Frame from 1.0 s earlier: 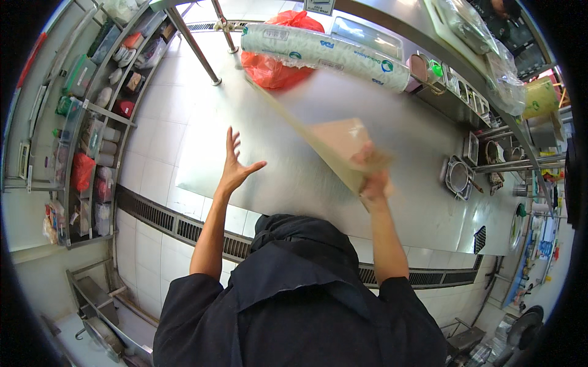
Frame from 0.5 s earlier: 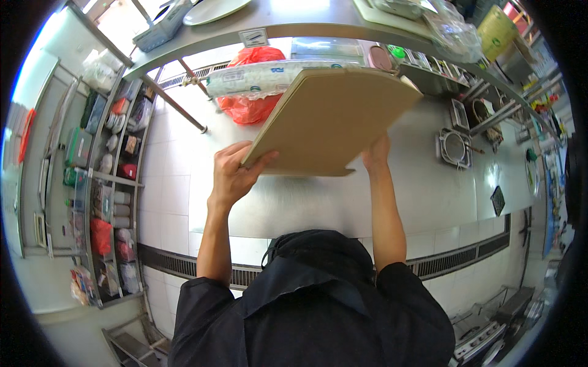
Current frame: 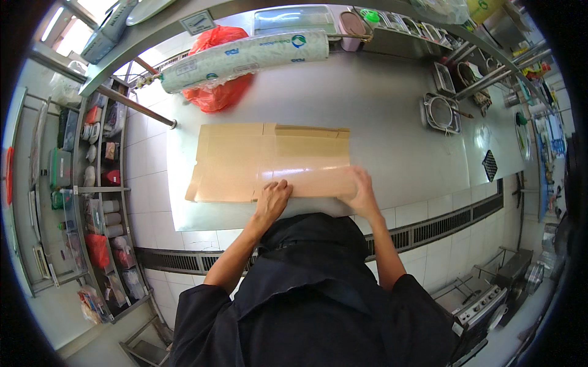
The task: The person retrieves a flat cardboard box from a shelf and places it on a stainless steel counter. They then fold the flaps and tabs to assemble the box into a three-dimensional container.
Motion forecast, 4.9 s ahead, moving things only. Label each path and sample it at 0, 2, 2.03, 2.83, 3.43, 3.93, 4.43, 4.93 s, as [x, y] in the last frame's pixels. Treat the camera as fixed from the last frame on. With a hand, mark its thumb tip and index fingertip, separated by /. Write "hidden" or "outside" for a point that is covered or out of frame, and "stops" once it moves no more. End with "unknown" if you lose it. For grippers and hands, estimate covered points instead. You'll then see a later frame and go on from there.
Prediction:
stack of flat brown cardboard box blanks: [271, 162] [277, 162] [278, 162] [277, 163] [276, 164] [279, 161] [283, 161] [286, 155]
left hand: [284, 193]/[288, 190] [307, 191]/[303, 188] [307, 191]/[302, 187] [308, 178]/[304, 167] [315, 167]/[308, 155] [290, 203]/[288, 191] [290, 187]/[280, 173] [285, 202]/[278, 180]
right hand: [342, 188]/[348, 168] [311, 180]/[317, 179] [309, 179]/[316, 179] [312, 164]/[316, 150] [313, 165]/[315, 151] [310, 166]/[324, 175] [317, 168]/[330, 177] [326, 156]/[336, 165]

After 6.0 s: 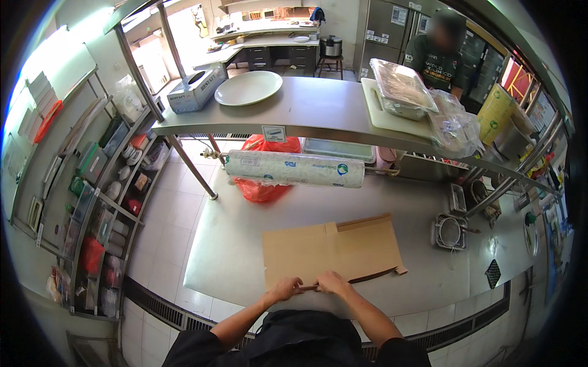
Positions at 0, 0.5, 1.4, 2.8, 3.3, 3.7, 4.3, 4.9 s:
left hand: [303, 292]/[301, 285] [301, 291]/[298, 284] [296, 284]/[293, 275] [310, 269]/[300, 259] stops
right hand: [316, 290]/[315, 286] [308, 288]/[309, 284] [299, 271]/[304, 267] [314, 263]/[320, 258] stops

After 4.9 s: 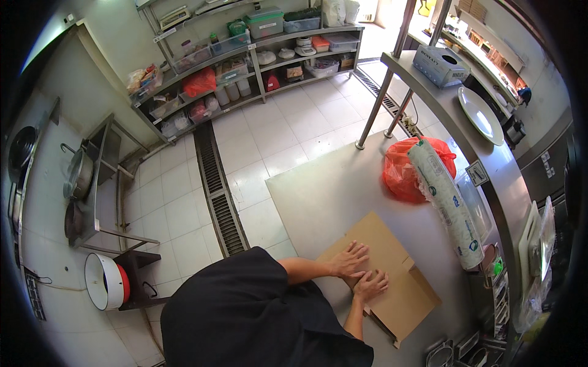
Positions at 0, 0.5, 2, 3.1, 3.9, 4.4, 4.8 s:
stack of flat brown cardboard box blanks: [382, 275] [380, 280] [382, 285] [383, 290] [401, 297] [451, 275] [379, 260]
left hand: [363, 272]/[365, 257] [317, 284]/[331, 270] [347, 252]/[339, 252] [344, 253]/[336, 254] [365, 219]/[370, 198] [399, 248]/[400, 245] [356, 274]/[366, 277]
right hand: [372, 271]/[380, 272] [367, 281]/[364, 292] [363, 277]/[356, 287] [339, 284]/[344, 284] [391, 314]/[393, 313] [445, 349]/[454, 339] [389, 330]/[413, 325]

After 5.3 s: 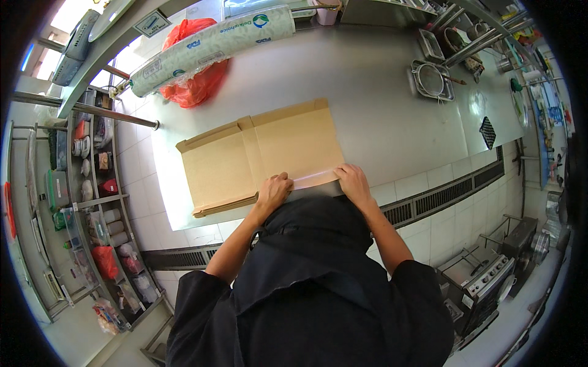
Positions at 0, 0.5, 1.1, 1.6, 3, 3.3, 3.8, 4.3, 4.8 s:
stack of flat brown cardboard box blanks: [257, 158] [258, 160] [258, 153] [254, 152] [266, 144] [261, 142] [279, 143] stops
left hand: [287, 188]/[288, 188] [290, 190]/[291, 188] [296, 175]/[291, 162] [289, 175]/[282, 163] [271, 178]/[263, 162] [248, 185]/[248, 172] [259, 180]/[251, 173] [264, 163]/[252, 161] [214, 171]/[202, 167]
right hand: [338, 175]/[336, 170] [337, 164]/[341, 143] [296, 177]/[298, 163] [292, 165]/[303, 165] [285, 154]/[296, 154] [288, 146]/[299, 148] [310, 150]/[318, 155] stops

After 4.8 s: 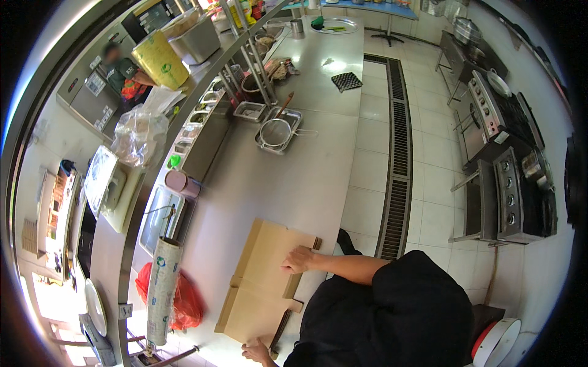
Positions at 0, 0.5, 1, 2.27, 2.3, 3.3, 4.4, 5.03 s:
stack of flat brown cardboard box blanks: [265, 286] [264, 287] [271, 287] [249, 299] [251, 301] [256, 264] stops
left hand: [258, 339]/[249, 344] [256, 341]/[251, 344] [247, 338]/[244, 337] [294, 306]/[287, 293] [295, 310]/[290, 297] [275, 311]/[275, 300] [295, 323]/[289, 319] [302, 303]/[297, 305]
right hand: [282, 268]/[291, 266] [296, 240]/[294, 219] [303, 229]/[304, 217] [289, 253]/[283, 244] [289, 249]/[280, 238] [324, 249]/[319, 243] [322, 280]/[321, 275] [317, 280]/[315, 275]

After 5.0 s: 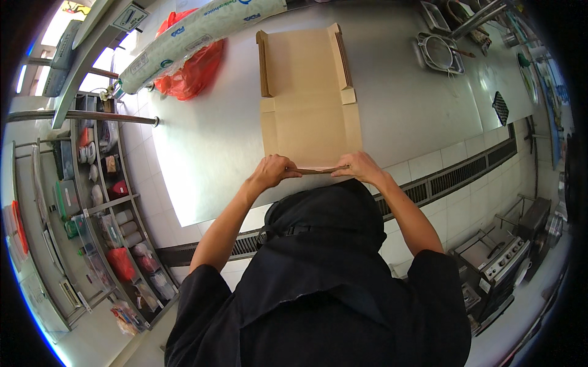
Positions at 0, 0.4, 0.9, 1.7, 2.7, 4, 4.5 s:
stack of flat brown cardboard box blanks: [308, 103] [307, 102] [307, 103] [307, 104] [311, 91] [250, 113] [404, 55]
left hand: [300, 177]/[293, 173] [299, 177]/[285, 172] [312, 171]/[304, 161] [313, 153]/[311, 138] [309, 169]/[306, 162] [174, 148]/[188, 127] [192, 122]/[190, 114]
right hand: [335, 175]/[336, 170] [320, 175]/[333, 172] [318, 166]/[320, 142] [321, 158]/[321, 145] [403, 135]/[403, 132] [357, 95]/[345, 91] [469, 122]/[473, 106]

